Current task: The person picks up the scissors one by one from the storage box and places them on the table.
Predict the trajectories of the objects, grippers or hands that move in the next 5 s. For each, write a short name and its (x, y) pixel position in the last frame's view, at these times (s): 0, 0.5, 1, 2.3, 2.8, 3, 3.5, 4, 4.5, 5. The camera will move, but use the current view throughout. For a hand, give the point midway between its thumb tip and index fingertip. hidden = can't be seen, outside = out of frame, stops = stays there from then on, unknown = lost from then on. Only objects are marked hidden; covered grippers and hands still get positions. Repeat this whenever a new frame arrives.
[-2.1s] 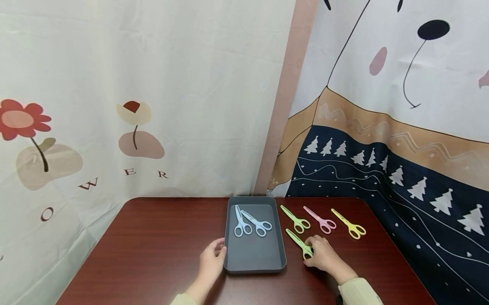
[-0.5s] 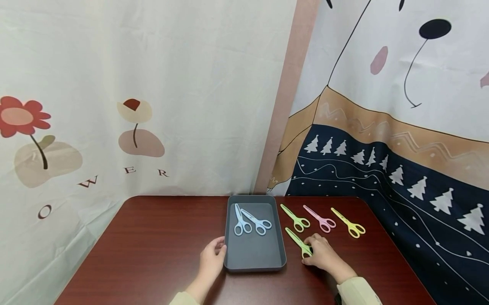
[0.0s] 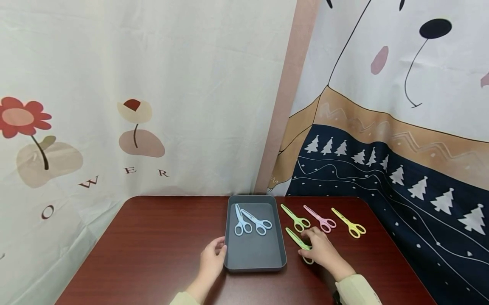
right hand: (293, 245) (288, 237) (276, 227) (252, 221) (249, 224) (249, 225) (249, 227) stops

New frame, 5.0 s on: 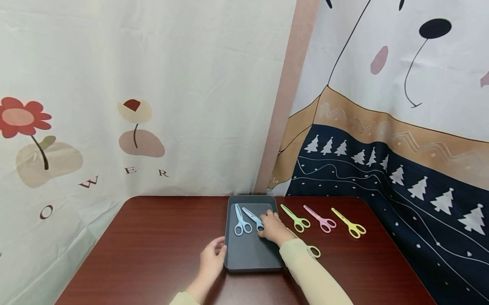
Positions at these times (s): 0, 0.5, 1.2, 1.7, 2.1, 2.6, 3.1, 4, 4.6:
light blue scissors: (257, 220) (257, 220) (258, 217) (263, 215) (268, 214) (275, 215) (281, 214) (294, 216) (301, 222)
right hand: (252, 227) (252, 226) (253, 223) (258, 222) (263, 221) (270, 222) (275, 221) (289, 224) (297, 229)

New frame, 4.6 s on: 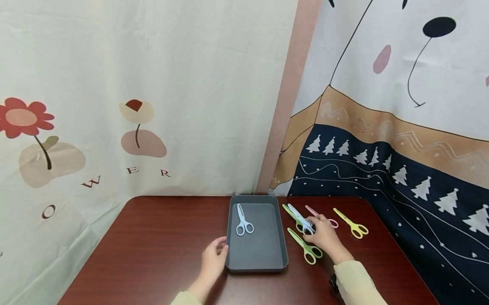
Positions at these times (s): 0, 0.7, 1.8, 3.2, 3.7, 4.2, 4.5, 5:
light blue scissors: (303, 222) (313, 228) (326, 237) (335, 247) stops
right hand: (299, 229) (309, 237) (322, 245) (333, 257) stops

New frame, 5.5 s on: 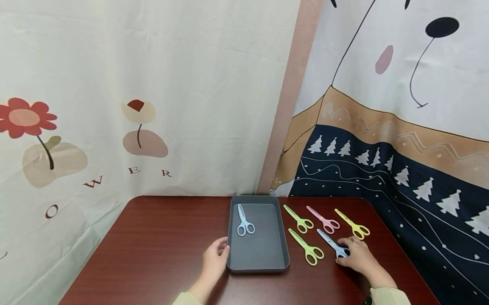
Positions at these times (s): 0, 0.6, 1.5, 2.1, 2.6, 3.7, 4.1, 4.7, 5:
right hand: (331, 253) (310, 232) (266, 220) (254, 216) (241, 215) (236, 225) stops

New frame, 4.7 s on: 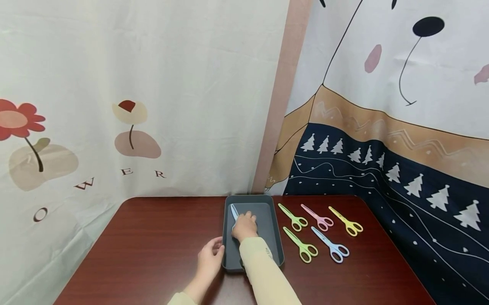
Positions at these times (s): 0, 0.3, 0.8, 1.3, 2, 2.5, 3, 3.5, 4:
light blue scissors: (237, 219) (236, 219) (237, 220) (240, 219) (247, 213) (252, 212) (254, 213) (261, 213) (268, 215)
right hand: (230, 227) (230, 228) (233, 230) (235, 228) (241, 222) (246, 220) (248, 220) (256, 223) (262, 224)

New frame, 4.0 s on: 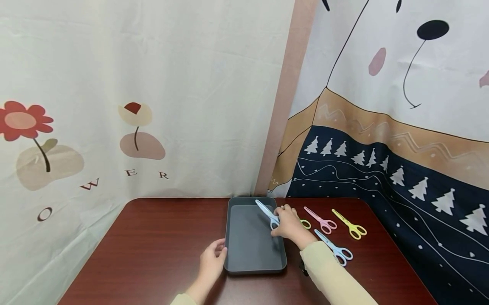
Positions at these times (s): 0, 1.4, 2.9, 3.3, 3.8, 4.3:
light blue scissors: (271, 217) (302, 220) (340, 232) (350, 239) (358, 244) (362, 251)
right hand: (265, 225) (298, 230) (336, 242) (346, 247) (354, 254) (359, 260)

